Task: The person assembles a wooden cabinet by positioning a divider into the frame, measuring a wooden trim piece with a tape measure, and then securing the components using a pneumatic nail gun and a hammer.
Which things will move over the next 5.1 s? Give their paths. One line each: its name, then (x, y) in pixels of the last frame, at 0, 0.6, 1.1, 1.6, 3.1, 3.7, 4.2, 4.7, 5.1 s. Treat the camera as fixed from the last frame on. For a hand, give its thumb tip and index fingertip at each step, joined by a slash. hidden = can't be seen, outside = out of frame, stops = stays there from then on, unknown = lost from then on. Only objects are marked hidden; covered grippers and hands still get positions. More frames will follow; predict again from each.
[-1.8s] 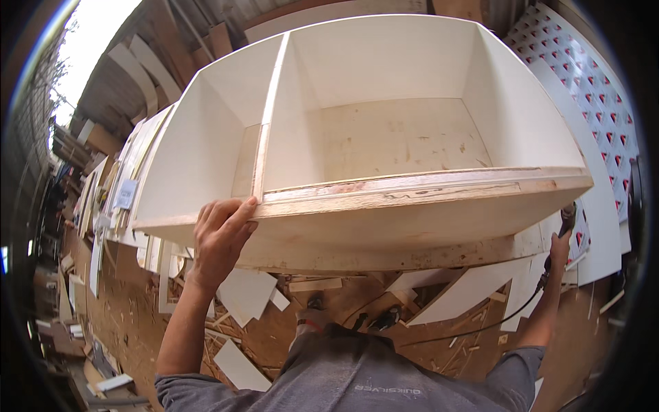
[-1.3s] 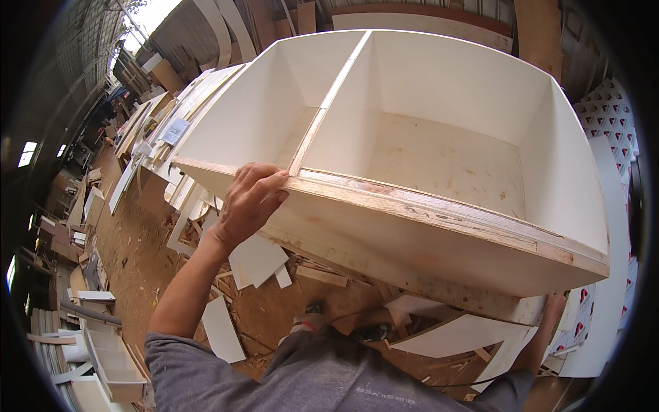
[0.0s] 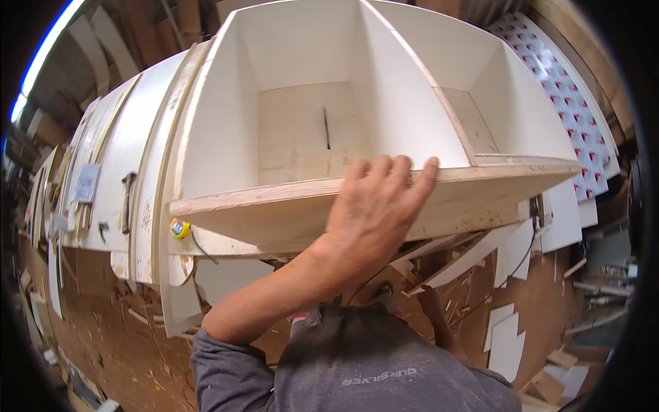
claw hammer with black and orange handle: (127, 201) (127, 201) (127, 201) (127, 201) (119, 190) (201, 105) (525, 163) (509, 156) (509, 156)
white wooden cabinet frame with divider: (376, 139) (397, 172) (396, 178) (376, 149) (393, 135) stops
left hand: (402, 203)/(425, 164) (159, 233)/(159, 223) (195, 237)/(194, 237) (184, 191)/(199, 174) (140, 243)/(149, 238) (198, 275)/(200, 235) (403, 177)/(383, 154) stops
right hand: (418, 296)/(420, 287) (526, 231)/(533, 224) (558, 180)/(542, 172) (555, 172)/(545, 166) (232, 260)/(233, 249) (275, 254)/(294, 191) (536, 230)/(543, 191) (532, 220)/(529, 178) (532, 220)/(530, 178)

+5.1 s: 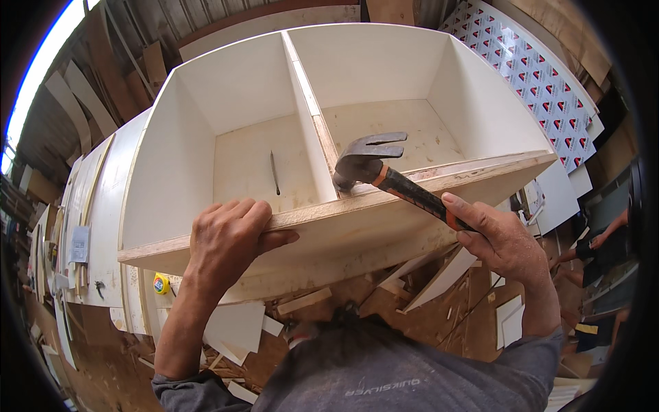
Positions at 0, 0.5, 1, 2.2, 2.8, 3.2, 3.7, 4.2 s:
claw hammer with black and orange handle: (399, 183) (486, 192) (487, 224) (178, 274) hidden hidden hidden hidden
left hand: (292, 234)/(254, 227) (329, 222)/(350, 189) (331, 217)/(343, 193) (125, 333)/(121, 318) (280, 177)/(278, 186) (276, 226)/(272, 239) (280, 212)/(271, 225) (306, 192)/(295, 211)
right hand: (462, 240)/(447, 195) (493, 249)/(497, 207) (488, 273)/(491, 230) (195, 296)/(194, 281) (407, 283)/(405, 282) (433, 271)/(430, 273) (424, 264)/(422, 264) (419, 252)/(418, 251)

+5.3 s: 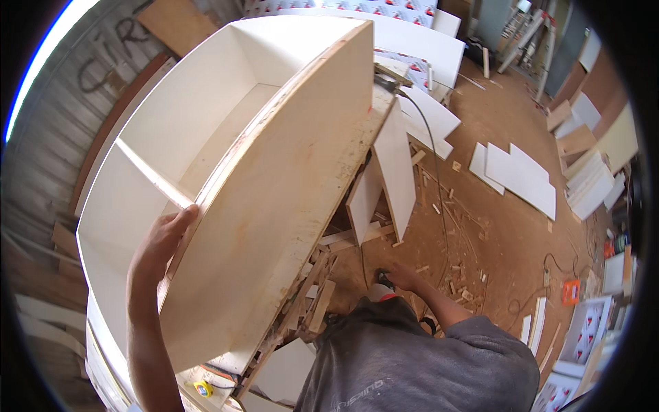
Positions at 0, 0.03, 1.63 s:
left hand: (195, 207)/(202, 227) (194, 205)/(201, 225) (314, 411)/(304, 403)
right hand: (386, 274)/(389, 271) (388, 273)/(391, 270) (371, 285)/(374, 282)

